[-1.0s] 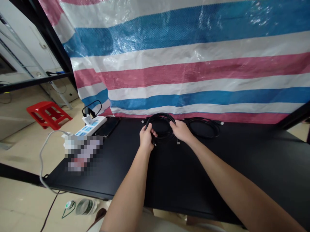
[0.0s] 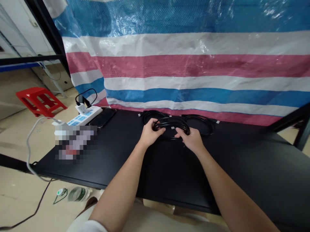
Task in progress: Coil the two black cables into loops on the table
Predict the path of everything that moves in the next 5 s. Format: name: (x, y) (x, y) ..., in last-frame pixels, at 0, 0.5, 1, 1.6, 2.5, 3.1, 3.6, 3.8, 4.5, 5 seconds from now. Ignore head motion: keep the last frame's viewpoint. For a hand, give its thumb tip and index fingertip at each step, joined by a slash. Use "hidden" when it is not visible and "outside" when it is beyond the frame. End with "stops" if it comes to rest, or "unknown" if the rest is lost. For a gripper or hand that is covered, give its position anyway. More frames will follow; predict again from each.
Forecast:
black cable with silver plugs: (171, 128) (171, 130) (171, 131) (174, 133) (174, 133) (176, 132) (176, 132) (176, 134) (164, 130) (154, 119)
left hand: (165, 130)/(160, 126) (163, 125)/(160, 120) (160, 124)/(161, 122) (163, 126)/(165, 124) (161, 128)/(169, 119) (159, 129)/(167, 118) (164, 129)/(166, 126) (166, 129)/(166, 127) (160, 120)/(152, 123) (154, 126)/(148, 118)
right hand: (175, 127)/(177, 135) (174, 128)/(178, 132) (176, 129)/(179, 129) (180, 127)/(185, 129) (182, 127)/(180, 121) (182, 126)/(182, 119) (184, 126)/(182, 123) (182, 126)/(181, 126) (173, 126)/(172, 128) (163, 114)/(163, 118)

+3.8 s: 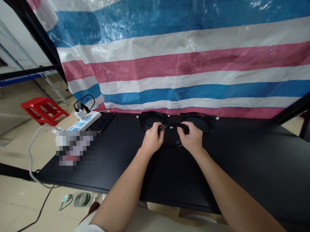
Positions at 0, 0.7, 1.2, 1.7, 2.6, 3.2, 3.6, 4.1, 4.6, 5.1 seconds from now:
black cable with silver plugs: (173, 134) (159, 131) (150, 120) (149, 122) (152, 121) (157, 120) stops
black cable with silver plugs: (199, 122) (199, 122) (199, 122) (199, 122) (199, 122) (199, 122) (199, 121) (209, 118) (203, 125) (194, 131)
left hand: (163, 130)/(163, 128) (156, 121)/(149, 124) (152, 127)/(145, 120) (154, 132)/(153, 128) (153, 133)/(162, 130) (154, 128)/(156, 125) (143, 124)/(143, 120) (152, 125)/(153, 119) (174, 129)/(173, 124) (143, 115)/(144, 130)
right hand: (179, 126)/(178, 125) (170, 126)/(170, 128) (160, 114)/(161, 118) (161, 118)/(159, 115) (176, 122)/(175, 120) unknown

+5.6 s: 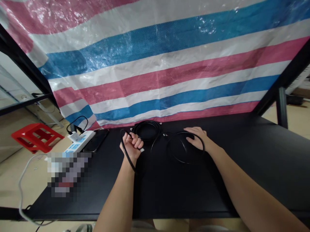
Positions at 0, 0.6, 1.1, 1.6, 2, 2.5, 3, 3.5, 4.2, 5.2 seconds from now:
black cable with silver plugs: (178, 146) (173, 127) (173, 128) (168, 130) (177, 126) (179, 127) (181, 130) (179, 140) (172, 139) (166, 143)
left hand: (127, 130)/(132, 139) (119, 131)/(124, 136) (125, 128)/(127, 137) (130, 127)/(133, 136) (130, 128)/(132, 139) (145, 129)/(145, 140) (148, 131)/(148, 141) unknown
right hand: (186, 136)/(181, 131) (206, 123)/(208, 120) (209, 118)/(206, 121) (181, 134)/(190, 132) (215, 113)/(213, 126) (189, 123)/(198, 131) (208, 120)/(201, 133) (186, 136)/(194, 139) (173, 131)/(180, 139) (168, 140)/(178, 143)

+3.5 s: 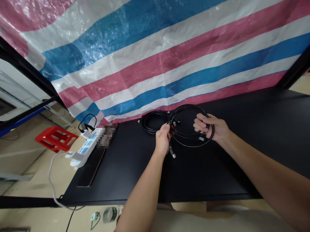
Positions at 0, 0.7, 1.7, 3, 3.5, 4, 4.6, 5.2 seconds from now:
black cable with silver plugs: (191, 126) (183, 126) (177, 131) (178, 132) (178, 132) (169, 130) (170, 129) (155, 120)
right hand: (201, 120)/(208, 123) (184, 117)/(193, 125) (179, 127)/(190, 129) (192, 119)/(191, 127) (183, 127)/(186, 126) (182, 130)/(179, 128) (182, 130)/(180, 130) (164, 120)/(165, 120)

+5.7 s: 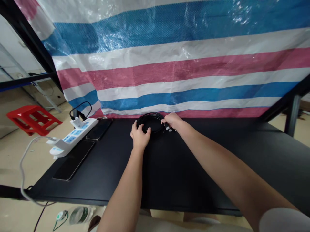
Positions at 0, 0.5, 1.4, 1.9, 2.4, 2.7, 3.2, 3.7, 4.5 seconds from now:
black cable with silver plugs: (152, 125) (152, 125) (153, 125) (154, 125) (157, 126) (178, 130) (193, 126) stops
black cable with silver plugs: (152, 123) (151, 124) (153, 124) (154, 124) (157, 125) (178, 129) (193, 124) stops
black cable with silver plugs: (151, 126) (151, 126) (152, 126) (153, 127) (156, 127) (177, 131) (192, 127) stops
left hand: (150, 129)/(146, 125) (155, 133)/(156, 131) (140, 129)/(139, 122) (134, 127)/(133, 125) (134, 128)/(133, 126) (136, 128)/(135, 126) (137, 128)/(136, 127) (137, 128)/(136, 127) (141, 130)/(141, 128)
right hand: (159, 122)/(160, 121) (162, 123)/(162, 121) (163, 124)/(160, 120) (151, 140)/(149, 130) (154, 137)/(156, 135) (178, 142)/(180, 140) (195, 136)/(192, 127) (218, 123)/(213, 122) (211, 127)/(207, 125)

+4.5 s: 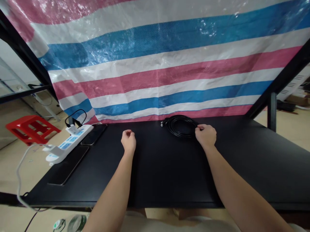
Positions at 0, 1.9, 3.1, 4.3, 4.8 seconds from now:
black cable with silver plugs: (183, 126) (183, 126) (183, 121) (149, 123) (145, 139)
left hand: (132, 133)/(131, 132) (80, 169)/(72, 164) (141, 132)/(140, 129) (104, 126)/(106, 131) (112, 125)/(113, 131)
right hand: (198, 127)/(194, 126) (201, 125)/(203, 126) (195, 120)/(194, 121) (200, 125)/(199, 123) (179, 129)/(174, 124)

